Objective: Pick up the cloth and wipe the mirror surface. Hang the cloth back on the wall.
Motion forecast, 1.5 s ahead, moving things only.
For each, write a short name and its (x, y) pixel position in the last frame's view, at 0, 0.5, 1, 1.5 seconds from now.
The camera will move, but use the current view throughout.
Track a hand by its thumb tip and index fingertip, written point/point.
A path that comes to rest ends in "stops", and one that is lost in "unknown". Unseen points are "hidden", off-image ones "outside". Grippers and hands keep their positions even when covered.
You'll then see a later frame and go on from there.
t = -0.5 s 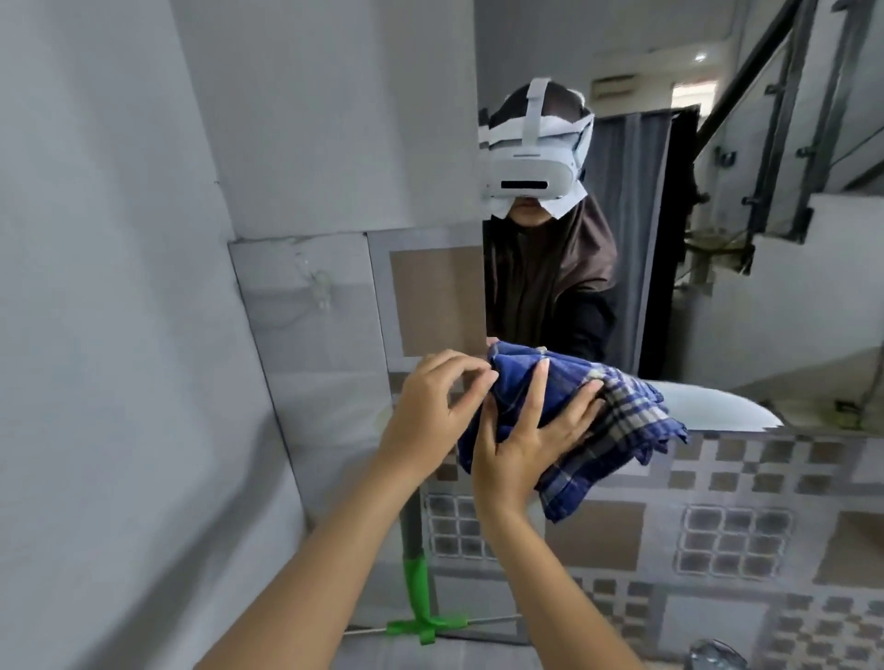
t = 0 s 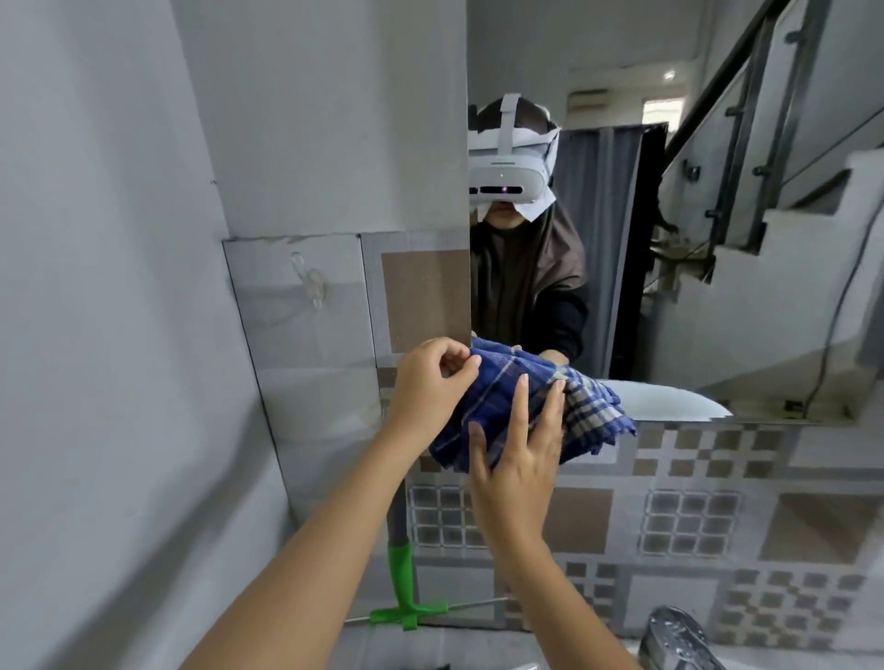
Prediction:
blue plaid cloth: (528, 403) (408, 539) (363, 497) (301, 306)
left hand: (474, 352)/(472, 355) (414, 397)/(421, 400) (337, 434)/(335, 411) (257, 227)/(271, 217)
right hand: (474, 417)/(525, 373) (435, 422)/(413, 388) (372, 376)/(378, 375) (337, 220)/(325, 221)

